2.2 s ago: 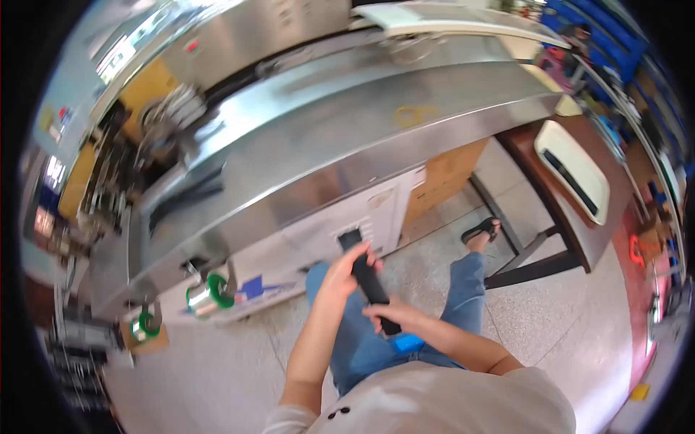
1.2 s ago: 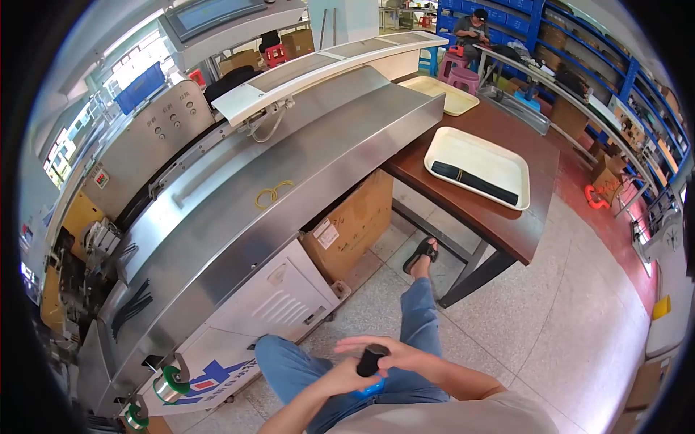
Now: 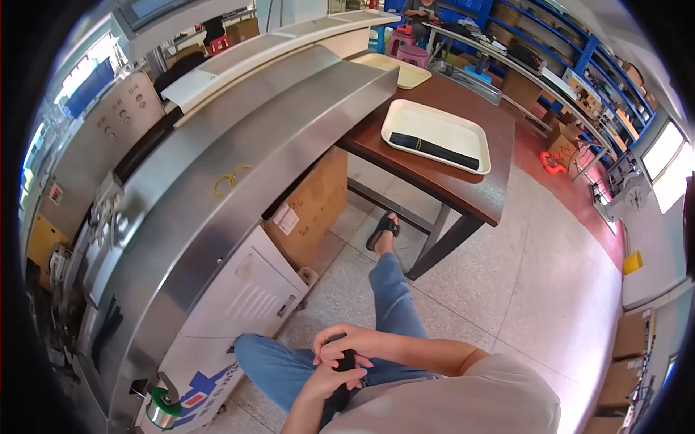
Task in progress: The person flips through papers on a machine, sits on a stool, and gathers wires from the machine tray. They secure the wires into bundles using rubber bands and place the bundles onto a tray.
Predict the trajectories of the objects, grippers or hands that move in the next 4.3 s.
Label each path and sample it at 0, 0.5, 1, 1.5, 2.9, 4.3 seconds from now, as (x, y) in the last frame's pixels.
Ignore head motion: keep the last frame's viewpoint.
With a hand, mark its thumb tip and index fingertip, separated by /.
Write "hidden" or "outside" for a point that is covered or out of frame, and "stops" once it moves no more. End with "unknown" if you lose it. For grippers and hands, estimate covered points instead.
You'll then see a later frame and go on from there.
bundle of black wires: (343, 374) (299, 362) (316, 390) (304, 392) (316, 344) (333, 369)
yellow rubber band: hidden hidden (226, 178) (231, 147) (330, 340) (345, 372)
left hand: (366, 371)/(367, 366) (317, 369)/(318, 363) (334, 398)/(335, 392) (326, 399)/(327, 392) (346, 355)/(346, 348) (345, 388)/(344, 354)
right hand: (326, 352)/(318, 357) (314, 308)/(298, 295) (219, 172)/(224, 169) (238, 153)/(242, 148) (308, 355)/(312, 355) (316, 388)/(315, 385)

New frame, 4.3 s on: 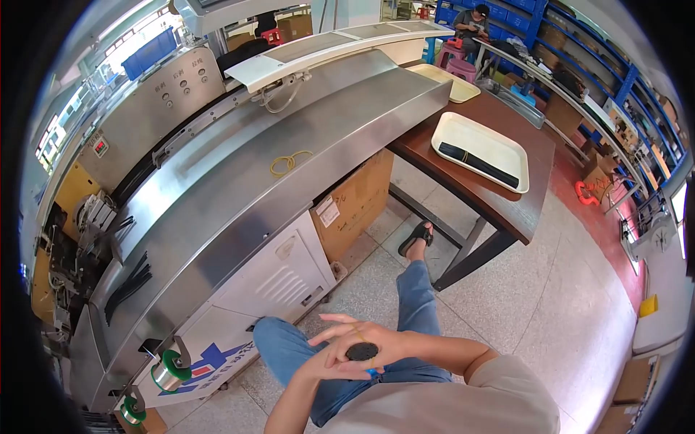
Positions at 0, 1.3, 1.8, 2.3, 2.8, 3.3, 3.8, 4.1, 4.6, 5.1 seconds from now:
bundle of black wires: (362, 354) (403, 351) (377, 348) (374, 350) (354, 366) (397, 343) (399, 285) (403, 286) (371, 328) (295, 323)
left hand: (368, 376)/(373, 342) (401, 362)/(403, 348) (387, 358)/(389, 352) (377, 360)/(381, 342) (365, 363)/(366, 343) (407, 348)/(406, 338) (415, 303)/(417, 295) (424, 301)/(424, 297) (384, 313)/(379, 321) (280, 288)/(283, 296)
right hand: (344, 369)/(342, 366) (391, 358)/(385, 355) unknown

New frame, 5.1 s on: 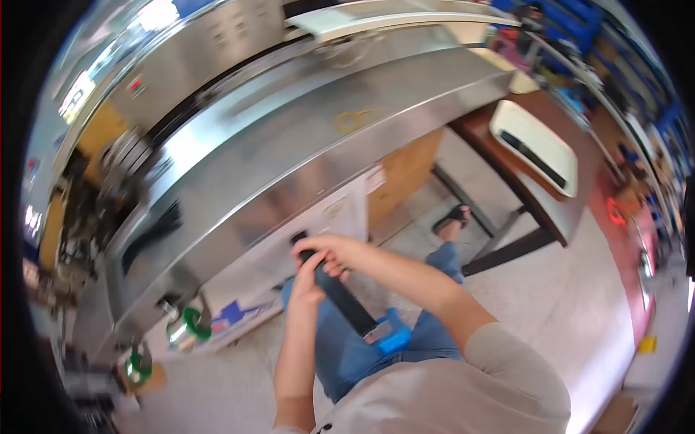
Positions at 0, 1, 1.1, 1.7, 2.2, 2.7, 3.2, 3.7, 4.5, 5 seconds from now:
bundle of black wires: (335, 289) (330, 281) (328, 283) (406, 311) (417, 311) (388, 306) (353, 330) (351, 311) (373, 313) (393, 307)
yellow rubber band: hidden (317, 239) (319, 244) hidden hidden hidden hidden (376, 318) (386, 318) (392, 318)
left hand: (326, 251)/(327, 259) (331, 249)/(333, 261) (338, 259)/(336, 271) (422, 331)/(422, 328) (425, 324)/(419, 318) (404, 316)/(405, 318) (398, 328)/(397, 326) (362, 289)/(361, 291) (391, 309)/(381, 301) (405, 314)/(394, 303)
right hand: (299, 252)/(307, 263) (298, 248)/(303, 259) (301, 254)/(306, 265) (399, 321)/(390, 313) (417, 332)/(394, 291) (417, 276)/(399, 276) (402, 310)/(396, 282) (399, 331)/(397, 331) (402, 293)/(387, 261) (386, 304)/(384, 283)

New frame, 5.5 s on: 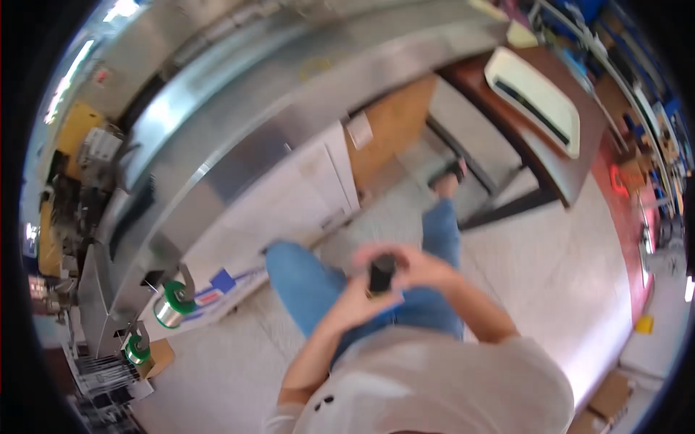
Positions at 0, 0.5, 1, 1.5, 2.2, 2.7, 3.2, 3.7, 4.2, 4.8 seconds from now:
bundle of black wires: (380, 278) (392, 279) (395, 286) (406, 267) (437, 286) (455, 272) (548, 124) (530, 92) (528, 100) (532, 107)
yellow rubber band: (376, 295) (382, 295) (389, 294) hidden hidden (460, 271) (550, 130) (520, 84) (517, 89) (522, 95)
left hand: (395, 299)/(387, 290) (392, 320)/(402, 304) (399, 319)/(400, 312) (405, 298)/(401, 291) (406, 296)/(404, 287) (415, 277)/(414, 262) (377, 281)/(369, 258) (379, 286)/(375, 281) stops
right hand: (390, 297)/(366, 266) (385, 298)/(374, 294) (382, 311)/(380, 304) (406, 281)/(403, 279) (465, 311)/(452, 296) (407, 279)/(409, 261) (538, 151)/(550, 147) (536, 94)/(537, 84) (533, 99)/(533, 96) (537, 103)/(539, 107)

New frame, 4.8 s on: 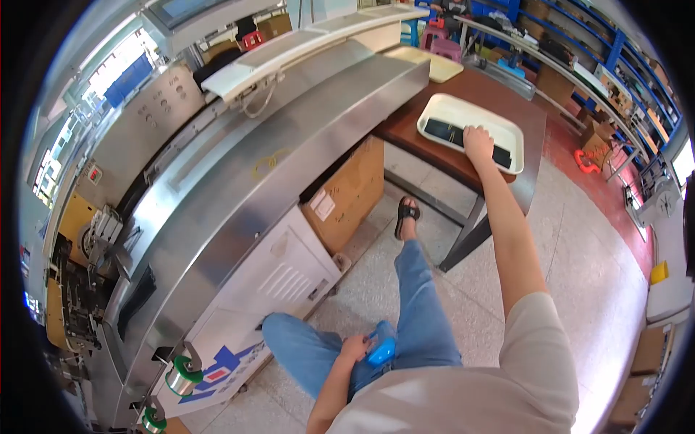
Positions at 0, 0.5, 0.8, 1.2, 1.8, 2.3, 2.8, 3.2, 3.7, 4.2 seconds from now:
right hand: (467, 132)/(471, 135) (413, 217)/(411, 206) (402, 301)/(409, 290) (418, 256)/(436, 243) (404, 300)/(432, 289) (402, 287)/(429, 277) (406, 276)/(430, 267) (407, 279)/(427, 269) (418, 282)/(424, 278) (416, 280)/(424, 280)

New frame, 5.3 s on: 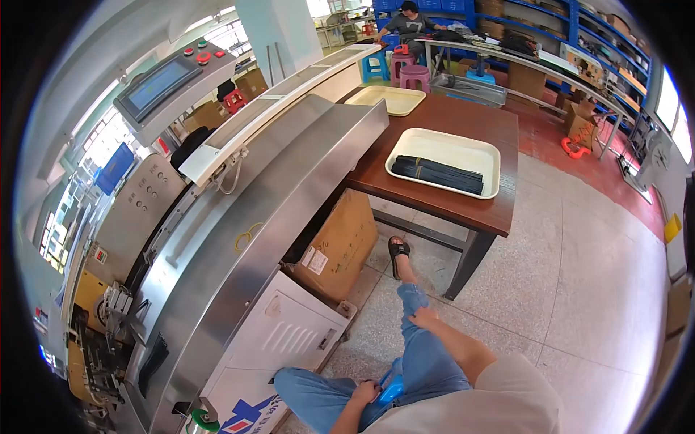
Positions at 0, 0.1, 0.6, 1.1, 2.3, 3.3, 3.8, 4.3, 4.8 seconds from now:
left hand: (380, 387)/(378, 386) (380, 387)/(379, 386) (380, 387)/(379, 387) (379, 387)/(377, 386) (380, 388)/(380, 387) (373, 385)/(374, 381) (334, 357)/(337, 355) (369, 325)/(361, 310) (399, 319)/(378, 292)
right hand: (410, 318)/(418, 319) (410, 327)/(418, 327) (415, 333)/(422, 335) (414, 338)/(424, 336) (433, 306)/(436, 301) (450, 291)/(452, 297) (418, 313)/(427, 323) (370, 296)/(373, 289) (402, 297)/(396, 292)

